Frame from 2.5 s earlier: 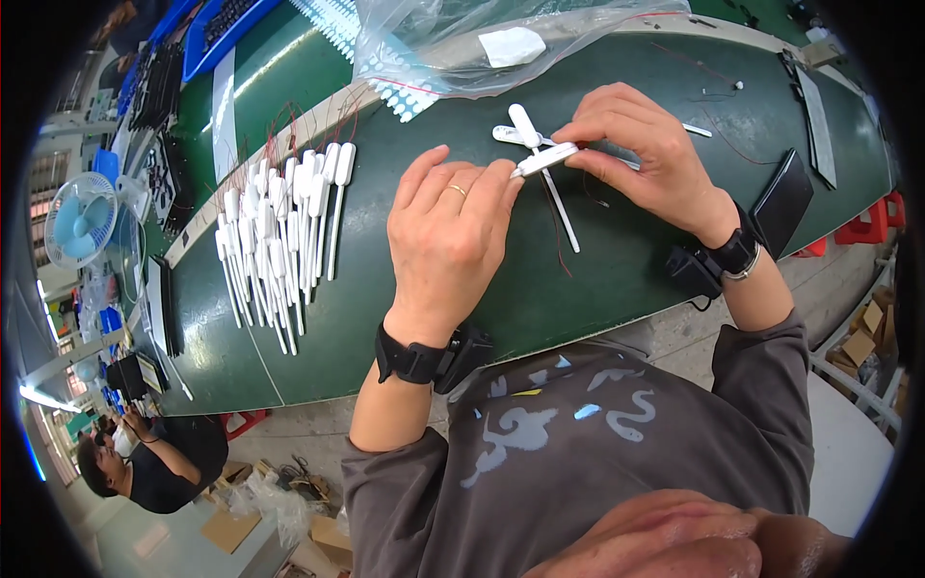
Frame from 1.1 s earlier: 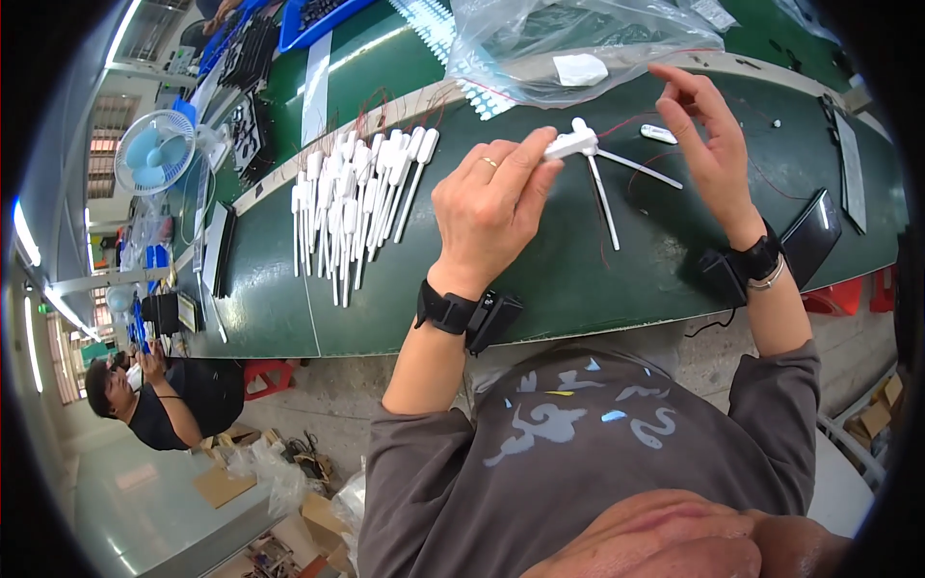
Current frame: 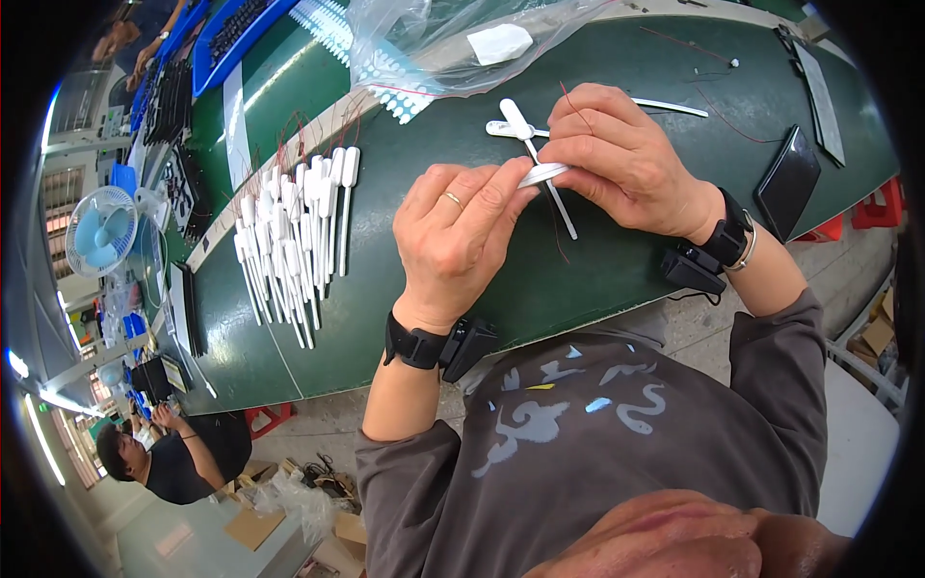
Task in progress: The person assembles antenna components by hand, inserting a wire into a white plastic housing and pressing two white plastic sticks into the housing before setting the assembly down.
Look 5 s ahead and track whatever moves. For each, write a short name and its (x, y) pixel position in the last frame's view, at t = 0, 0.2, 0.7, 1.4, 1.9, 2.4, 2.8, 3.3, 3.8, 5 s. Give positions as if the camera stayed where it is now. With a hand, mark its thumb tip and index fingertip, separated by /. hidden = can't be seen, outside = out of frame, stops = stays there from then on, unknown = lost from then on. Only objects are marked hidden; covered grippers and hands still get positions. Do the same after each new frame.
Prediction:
white plastic antenna stick with red wire: (541, 173) (535, 172) (257, 252) hidden hidden hidden hidden hidden hidden hidden
white plastic antenna stick with red wire: (535, 156) (535, 156) (535, 156) (535, 156) (549, 164) (550, 155) (548, 167) (533, 196) (525, 210) (514, 190)
left hand: (519, 193)/(522, 161) (522, 193)/(521, 170) (268, 225)/(256, 224) (429, 159)/(429, 144) (490, 139)/(506, 116) (497, 164)/(501, 154) (508, 164)/(521, 158) (508, 203)/(506, 193) (485, 204)/(484, 203) (490, 199)/(487, 189)
right hand: (556, 180)/(546, 154) (555, 171)/(550, 152) (578, 97)/(587, 93) (605, 82)/(603, 77) (651, 17)/(639, 8) (635, 28)/(626, 18) (577, 134)/(559, 120) (558, 204)/(537, 181) (618, 152)/(602, 135) (632, 158)/(622, 143)

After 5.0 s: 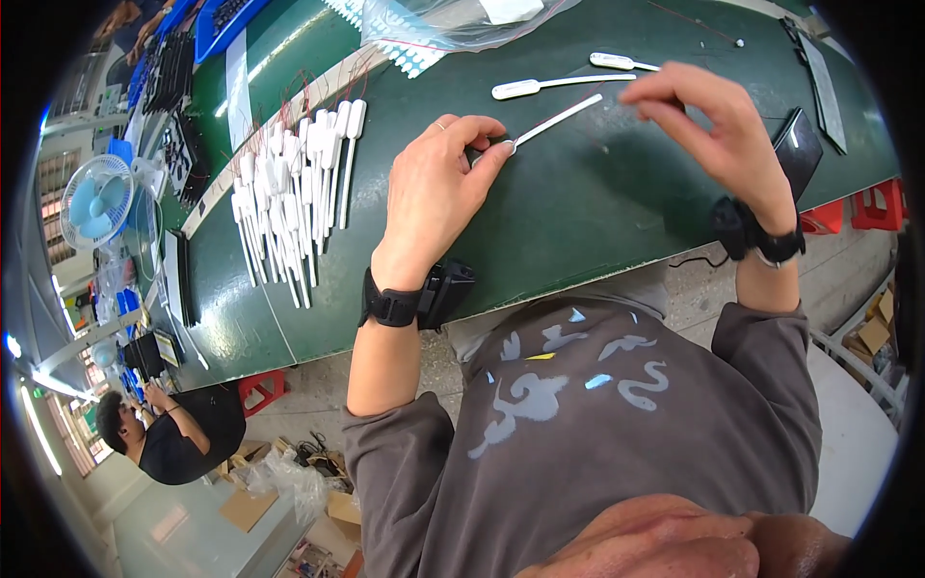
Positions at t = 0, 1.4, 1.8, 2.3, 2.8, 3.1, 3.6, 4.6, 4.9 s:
white plastic antenna stick with red wire: (526, 136) (541, 146) (529, 150) (519, 156) (514, 160) (512, 163) (504, 166) (497, 155) (506, 126)
left hand: (500, 150)/(497, 141) (518, 157)/(515, 143) (518, 158)/(516, 142) (506, 159)/(495, 145) (492, 165)/(492, 155) (490, 172)/(489, 164) (485, 170)/(486, 163) (481, 157)/(477, 153) (468, 106)/(471, 105)
right hand: (644, 113)/(634, 98) (481, 94)/(476, 80) (548, 142)/(534, 128) (550, 163)/(537, 153) (551, 162)/(529, 152) (552, 163)/(523, 152) (553, 168)/(517, 158) (561, 171)/(511, 155) (527, 131)/(499, 115)

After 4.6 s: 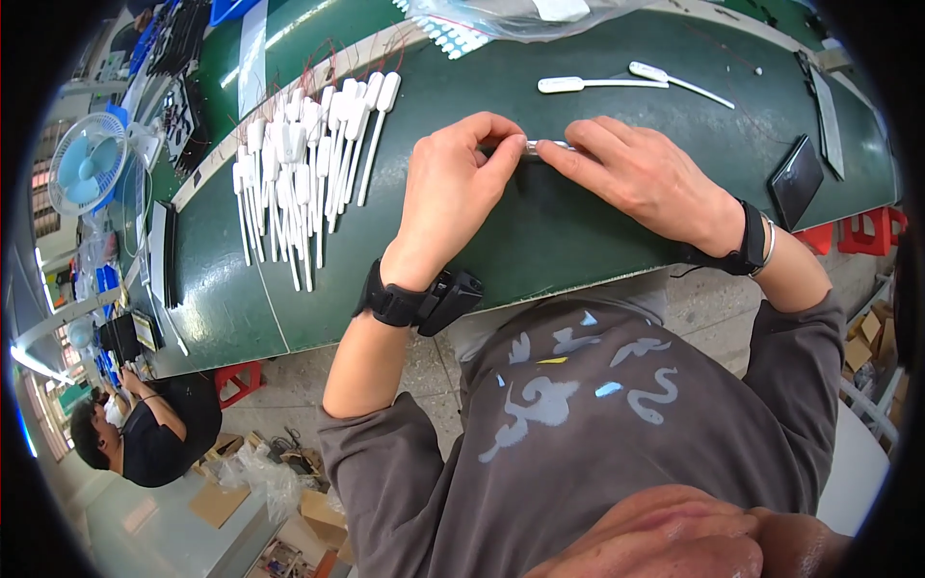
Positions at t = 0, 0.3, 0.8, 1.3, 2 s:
white plastic antenna stick with red wire: (535, 146) (555, 117) (569, 116) (531, 98) (527, 108)
left hand: (517, 146)/(510, 143) (517, 93)/(516, 93) (502, 87)/(497, 72) (519, 97)/(512, 73) (514, 98)/(523, 95)
right hand: (594, 169)/(549, 148) (572, 125)/(544, 107) (542, 90)/(523, 105) (545, 101)/(523, 112) (541, 114)/(524, 125)

